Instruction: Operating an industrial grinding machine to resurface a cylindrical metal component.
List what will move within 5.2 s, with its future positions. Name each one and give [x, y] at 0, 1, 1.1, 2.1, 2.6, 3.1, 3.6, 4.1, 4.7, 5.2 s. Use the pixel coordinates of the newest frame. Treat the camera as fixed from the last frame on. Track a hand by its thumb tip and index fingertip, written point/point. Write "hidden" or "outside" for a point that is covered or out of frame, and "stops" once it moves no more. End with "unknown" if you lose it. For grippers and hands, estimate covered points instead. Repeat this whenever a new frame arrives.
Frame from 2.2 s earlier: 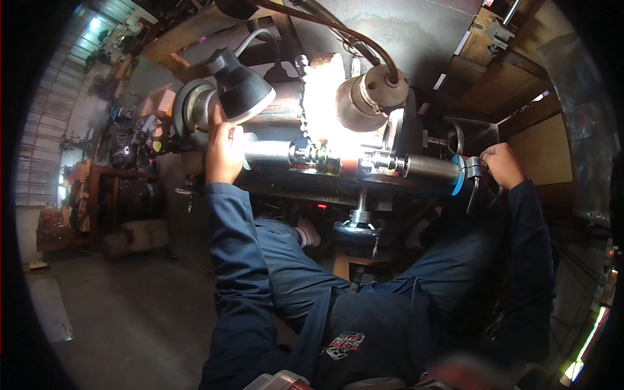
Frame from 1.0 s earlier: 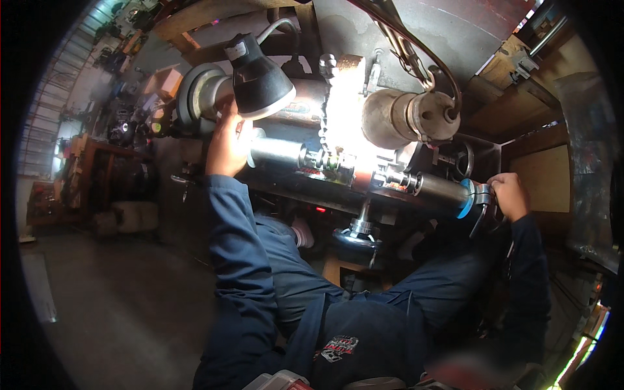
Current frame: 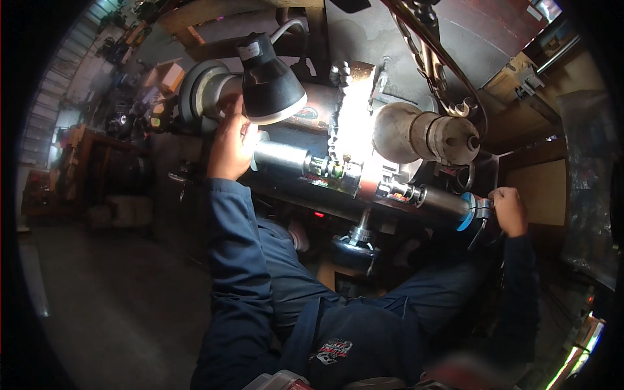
right hand: [496, 192]/[492, 198] [483, 239]/[499, 236] [482, 238]/[498, 235] [501, 222]/[508, 217] [486, 233]/[502, 229] [500, 198]/[500, 205] [489, 206]/[490, 205] [488, 212]/[483, 210] [468, 208]/[471, 215] [481, 201]/[483, 209]

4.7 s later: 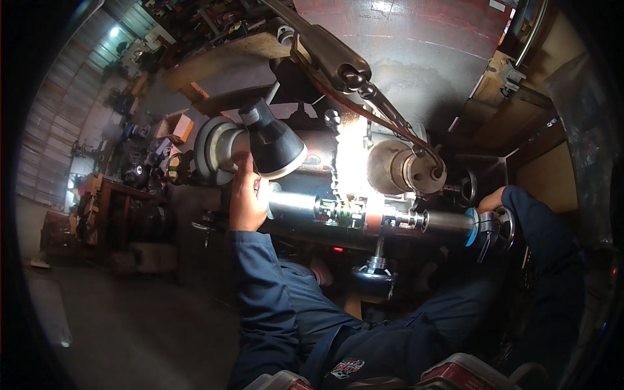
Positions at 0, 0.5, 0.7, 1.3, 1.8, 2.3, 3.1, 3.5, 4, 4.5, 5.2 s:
chrome spindle handwheel: [502, 229] [504, 226] [504, 216] [506, 223] [511, 217] [510, 221] [506, 225] [508, 225] [511, 223] [504, 218] [502, 224]
left hand: [266, 180]/[252, 153] [266, 177]/[252, 153] [265, 173]/[254, 156] [267, 172]/[251, 150] [267, 172]/[253, 150] [267, 175]/[252, 151] [265, 174]/[251, 152] [265, 176]/[251, 154] [265, 175]/[252, 153] [255, 169]/[244, 162] [387, 279]/[370, 264]
right hand: [479, 219]/[483, 225] [489, 209]/[492, 216] [499, 198]/[498, 204] [507, 234]/[511, 223] [496, 239]/[498, 225] [492, 238]/[497, 226] [488, 235]/[495, 219] [489, 225]/[492, 208] [476, 224]/[476, 211] [493, 239]/[495, 224] [499, 234]/[511, 225]

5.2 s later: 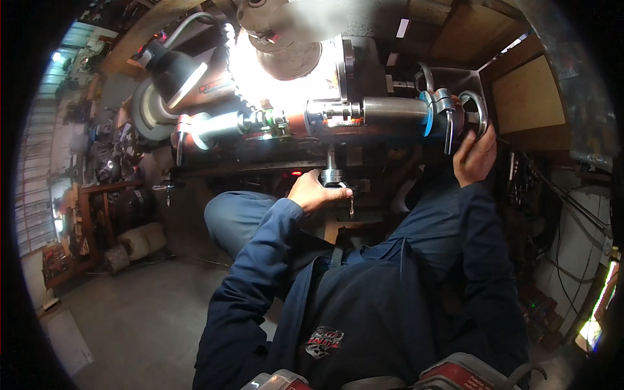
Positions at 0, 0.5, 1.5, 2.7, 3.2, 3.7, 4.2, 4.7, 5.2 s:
left hand: [348, 195]/[329, 182] [316, 195]/[333, 175] [308, 193]/[337, 176] [195, 114]/[184, 98] [191, 112]/[187, 105] [190, 115]/[187, 112] [190, 114]/[191, 117] [190, 111]/[186, 111] [191, 111]/[186, 104]
right hand: [470, 129]/[484, 118] [467, 89]/[469, 86] [476, 127]/[489, 114] [468, 92]/[466, 94] [470, 139]/[478, 121] [453, 134]/[458, 115] [477, 108]/[482, 94] [468, 87]/[468, 82] [474, 90]/[470, 84]

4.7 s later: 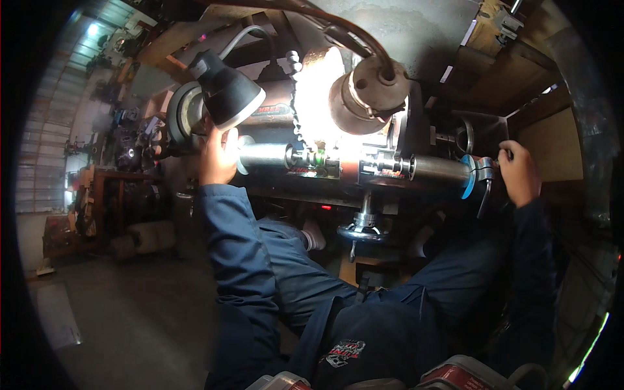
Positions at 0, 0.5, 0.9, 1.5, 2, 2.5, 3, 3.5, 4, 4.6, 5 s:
chrome spindle handwheel: [503, 172] [504, 173] [511, 186] [509, 172] [506, 181] [506, 182] [505, 183] [499, 170] [504, 175] [505, 185] [505, 177]
left hand: [232, 130]/[227, 128] [233, 129]/[228, 120] [237, 134]/[222, 110] [237, 131]/[222, 110] [238, 132]/[223, 107] [237, 137]/[222, 115] [231, 132]/[226, 126] [231, 132]/[224, 128] [233, 132]/[226, 129] [233, 134]/[225, 121] [232, 131]/[225, 126]
right hand: [504, 150]/[504, 143] [509, 152]/[506, 146] [498, 168]/[498, 170] [512, 155]/[513, 146] [495, 200]/[501, 184] [475, 183]/[484, 160] [494, 203]/[516, 184] [498, 152]/[494, 152] [512, 166]/[512, 151] [498, 173]/[495, 176] [511, 170]/[511, 156]

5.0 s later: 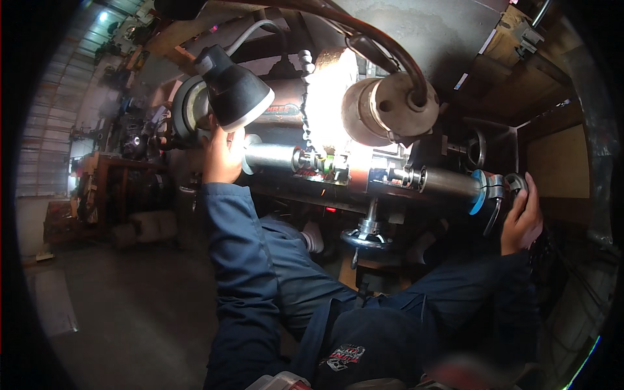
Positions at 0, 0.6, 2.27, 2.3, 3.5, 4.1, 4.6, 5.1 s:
right hand: [521, 188]/[522, 173] [489, 215]/[492, 205] [506, 214]/[519, 197] [509, 212]/[523, 197] [520, 189]/[523, 183] [522, 184]/[524, 173] [507, 173]/[505, 179] [514, 170]/[513, 172]

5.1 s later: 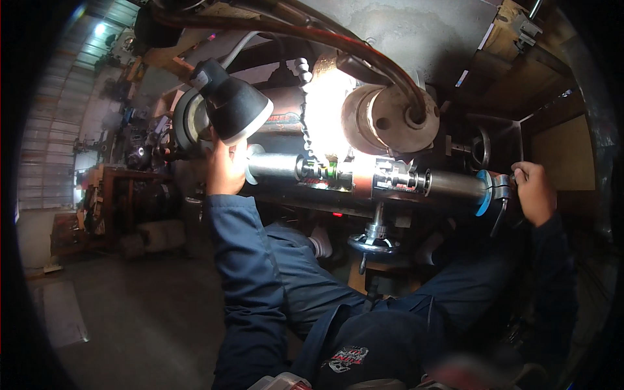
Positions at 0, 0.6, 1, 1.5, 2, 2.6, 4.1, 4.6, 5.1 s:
chrome spindle handwheel: [518, 191] [521, 204] [519, 190] [522, 198] [524, 196] [525, 196] [522, 191] stops
left hand: [244, 141]/[235, 125] [243, 142]/[238, 137] [246, 143]/[238, 127] [242, 139]/[238, 134] [246, 140]/[229, 119] [246, 139]/[233, 121] [244, 138]/[230, 118] [241, 140]/[236, 130] [240, 141]/[235, 134]
right hand: [519, 167]/[518, 169] [512, 186]/[512, 191] [520, 171]/[518, 170] [512, 222]/[520, 208] [498, 214]/[501, 195] [499, 215]/[503, 196] [534, 170]/[534, 157] [530, 200]/[534, 180] [523, 168]/[521, 163]

